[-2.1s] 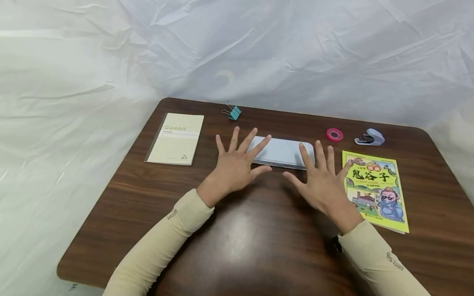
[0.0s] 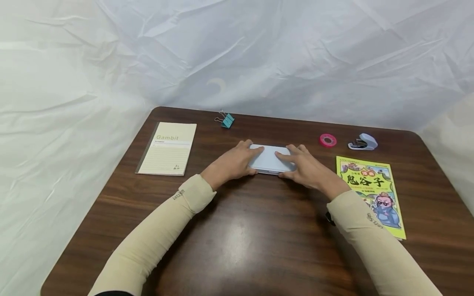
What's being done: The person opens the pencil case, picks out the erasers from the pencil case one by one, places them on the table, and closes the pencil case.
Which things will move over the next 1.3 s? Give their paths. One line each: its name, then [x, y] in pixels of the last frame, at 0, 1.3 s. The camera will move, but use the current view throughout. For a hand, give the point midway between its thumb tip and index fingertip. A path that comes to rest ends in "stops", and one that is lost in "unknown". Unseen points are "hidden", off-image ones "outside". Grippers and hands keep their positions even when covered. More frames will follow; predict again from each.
left hand: [263, 160] [246, 153]
right hand: [279, 163] [301, 150]

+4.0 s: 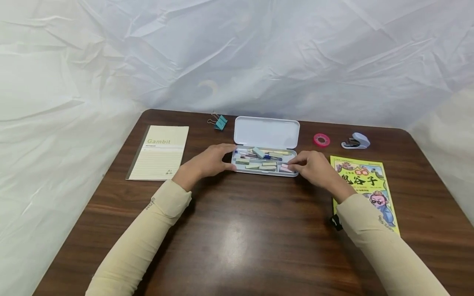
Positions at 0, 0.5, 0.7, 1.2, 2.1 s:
pink eraser: [287, 166] [287, 165] [288, 165] [301, 158] [305, 159]
right hand: [291, 167] [291, 167] [294, 163] [307, 159] [311, 160]

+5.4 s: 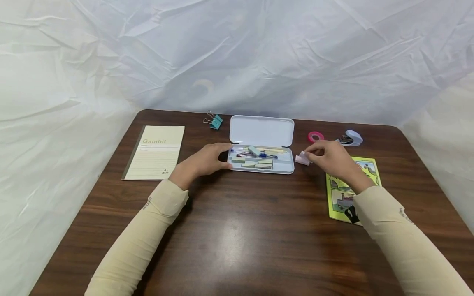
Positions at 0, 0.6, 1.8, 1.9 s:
pink eraser: [303, 155] [317, 160] [314, 165] [314, 165]
right hand: [308, 155] [320, 160] [317, 167] [317, 167]

